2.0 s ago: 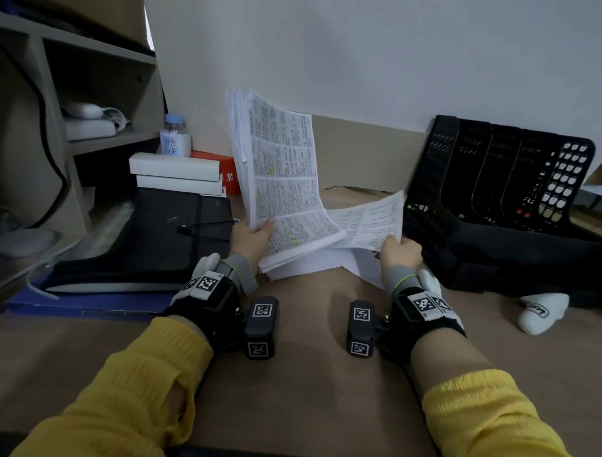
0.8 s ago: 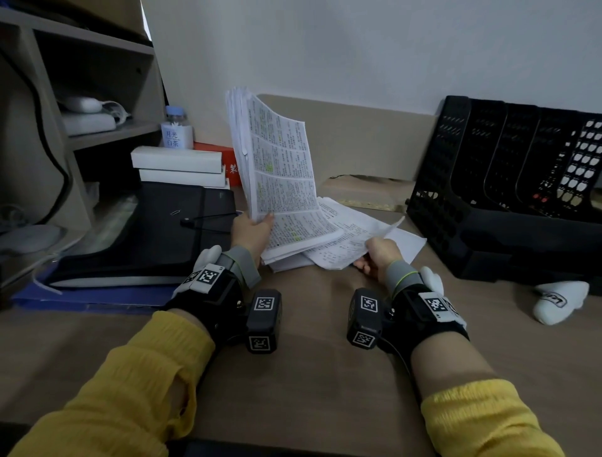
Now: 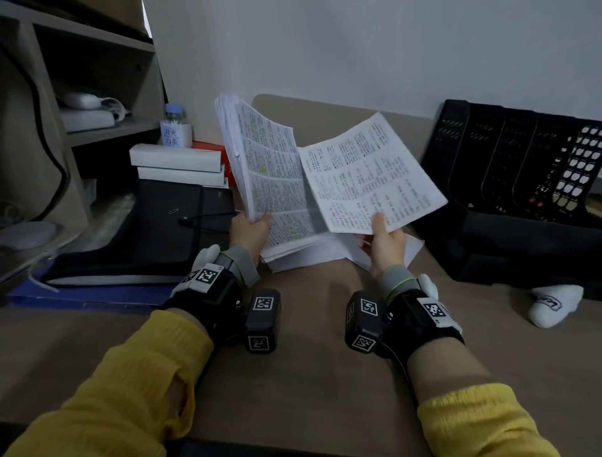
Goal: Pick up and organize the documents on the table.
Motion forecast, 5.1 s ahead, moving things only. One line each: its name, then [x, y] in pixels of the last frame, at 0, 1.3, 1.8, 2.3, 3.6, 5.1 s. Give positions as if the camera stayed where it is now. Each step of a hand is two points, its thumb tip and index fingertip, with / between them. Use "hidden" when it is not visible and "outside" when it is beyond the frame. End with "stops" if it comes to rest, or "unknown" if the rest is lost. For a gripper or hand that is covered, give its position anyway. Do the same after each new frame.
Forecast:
thick stack of documents: [271, 184] [293, 182] [295, 180] [303, 172] [323, 169] [302, 168]
sheet with dense printed text: [369, 176] [309, 180] [304, 179] [312, 172] [331, 169] [307, 166]
left hand: [270, 211]/[264, 209] [282, 197]/[282, 200] [278, 197]/[279, 198] [281, 194]/[279, 195] [293, 204]/[289, 193] [283, 205]/[280, 200]
right hand: [376, 214]/[371, 214] [314, 231]/[317, 240] [350, 228]/[365, 228] [358, 229]/[361, 221] [332, 232]/[340, 218] [376, 206]/[356, 211]

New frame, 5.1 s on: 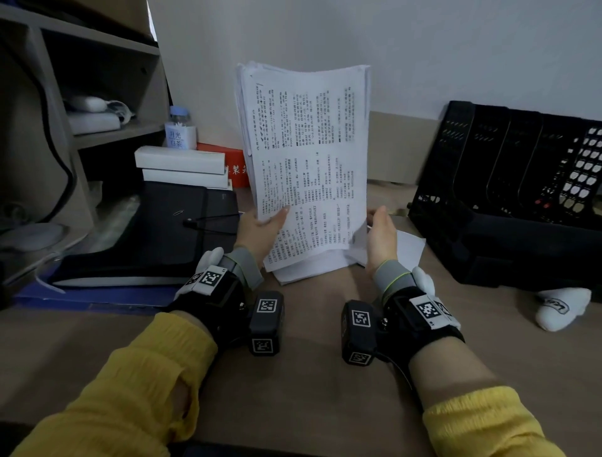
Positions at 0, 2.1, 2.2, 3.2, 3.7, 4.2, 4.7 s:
thick stack of documents: [306, 170] [280, 170] [279, 169] [268, 181] [259, 161] [263, 154] [273, 168]
sheet with dense printed text: [310, 168] [286, 170] [285, 169] [275, 181] [272, 146] [280, 139] [281, 158]
form sheet with faint handwriting: [406, 247] hidden [347, 233] [389, 153] [334, 191] [327, 199] [352, 195]
left hand: [287, 207]/[284, 201] [276, 203]/[272, 199] [276, 201]/[272, 199] [271, 211]/[267, 212] [275, 211]/[274, 211] [280, 213]/[277, 212] [272, 223]/[277, 217]

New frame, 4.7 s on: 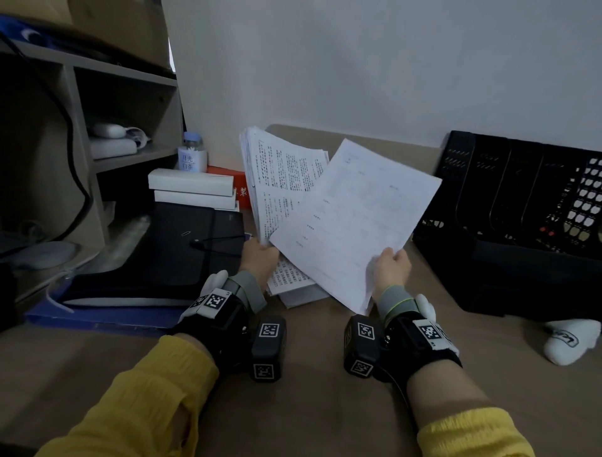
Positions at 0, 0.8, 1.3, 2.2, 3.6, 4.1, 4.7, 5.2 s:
thick stack of documents: [280, 193] [289, 194] [325, 229] [322, 244] [329, 198] [327, 197] [303, 200] [303, 206]
form sheet with faint handwriting: [356, 221] [349, 225] [334, 231] [326, 246] [336, 199] [333, 197] [309, 201] [309, 209]
sheets with printed grid table: [303, 297] [303, 297] [303, 297] [303, 297] [303, 297] [303, 297] [303, 297] [357, 251]
left hand: [277, 246]/[282, 240] [287, 244]/[295, 246] [290, 244]/[299, 249] [285, 221]/[308, 230] [301, 236]/[295, 225] [299, 237]/[293, 229] [287, 230]/[284, 227] [285, 233]/[279, 232]
right hand: [389, 254]/[381, 259] [386, 247]/[377, 248] [376, 244]/[371, 250] [368, 254]/[369, 245] [356, 219]/[360, 214] [340, 241]/[348, 234] [384, 252]/[385, 243] [376, 268]/[383, 269]

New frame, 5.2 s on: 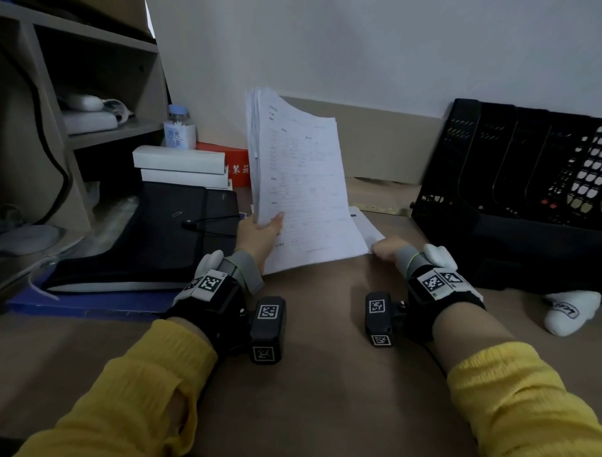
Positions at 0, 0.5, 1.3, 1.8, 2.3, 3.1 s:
thick stack of documents: [301, 184] [310, 195] [310, 194] [310, 196] [312, 198] [314, 201]
form sheet with faint handwriting: [307, 187] [316, 198] [316, 197] [316, 199] [317, 201] [319, 204]
sheets with printed grid table: [367, 229] [366, 232] [365, 223] [371, 203] [369, 219] [372, 212]
left hand: [282, 212]/[275, 211] [288, 218]/[281, 217] [288, 220]/[281, 217] [289, 221]/[284, 219] stops
right hand: [377, 246]/[384, 247] [372, 253]/[389, 255] [376, 241]/[375, 232] [386, 227]/[384, 230] [368, 243]/[365, 246] [368, 242]/[366, 241]

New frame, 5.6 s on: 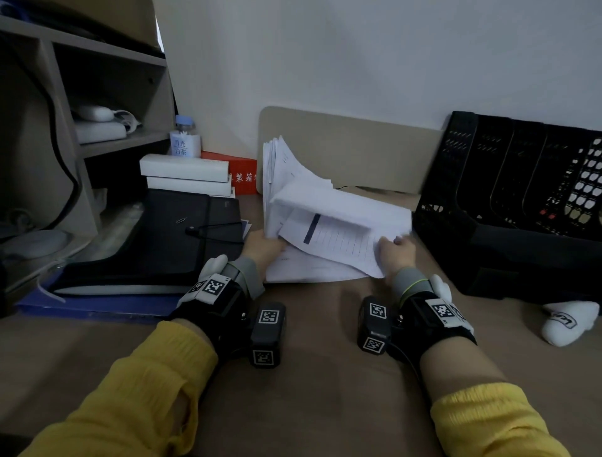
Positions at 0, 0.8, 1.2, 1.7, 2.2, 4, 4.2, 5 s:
thick stack of documents: [287, 184] [320, 214] [320, 219] [336, 181] [336, 180] [334, 180] [332, 181] [324, 210]
form sheet with faint handwriting: [299, 177] [306, 275] [293, 272] hidden hidden hidden hidden hidden
sheets with printed grid table: [339, 231] [334, 203] [326, 213] [342, 179] [343, 180] [339, 181] [337, 181] [332, 209]
left hand: [286, 238]/[286, 234] [284, 229]/[294, 229] [277, 210]/[292, 222] [290, 214]/[289, 201] [294, 218]/[278, 195] unknown
right hand: [380, 247]/[382, 246] [366, 239]/[361, 231] [365, 242]/[361, 234] [377, 220]/[380, 202] [363, 207]/[373, 193] [353, 216]/[355, 212] [355, 217]/[355, 214] [364, 230]/[380, 211]

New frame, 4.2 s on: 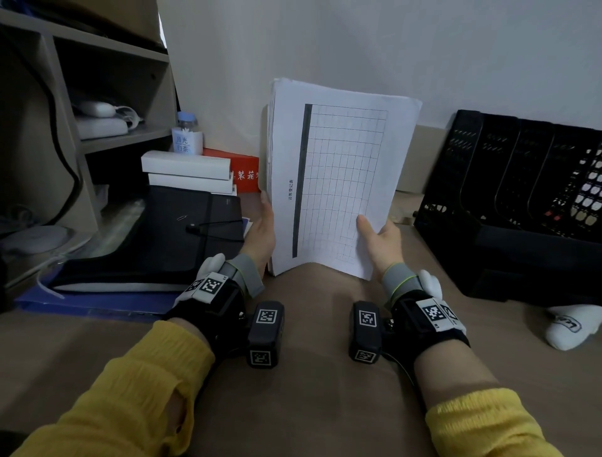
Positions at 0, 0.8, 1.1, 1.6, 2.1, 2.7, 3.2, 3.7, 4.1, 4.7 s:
thick stack of documents: [334, 179] [326, 209] [324, 210] [315, 213] [285, 180] [303, 215] [302, 256] [305, 215] [279, 182] [293, 212]
form sheet with faint handwriting: hidden hidden hidden hidden [295, 264] [299, 257] [307, 255] [295, 261] [298, 260] [303, 240]
sheets with printed grid table: [340, 179] [333, 207] [333, 207] [349, 191] [352, 185] [331, 189] [323, 164] [333, 193] [360, 179] [376, 184]
left hand: [267, 189]/[273, 209] [289, 215]/[289, 212] [289, 214]/[288, 212] [273, 194]/[285, 207] [270, 196]/[285, 204] [262, 203]/[273, 203] [260, 206]/[271, 202] [266, 200]/[279, 201] [269, 199]/[283, 204] [301, 226]/[292, 212]
right hand: [357, 216]/[357, 213] [366, 230]/[383, 210] [366, 229]/[370, 212] [378, 229]/[382, 233] [378, 223]/[379, 221] [362, 222]/[360, 229] [365, 204]/[362, 208] [361, 228]/[360, 219] [378, 224]/[375, 218] [387, 224]/[388, 215]

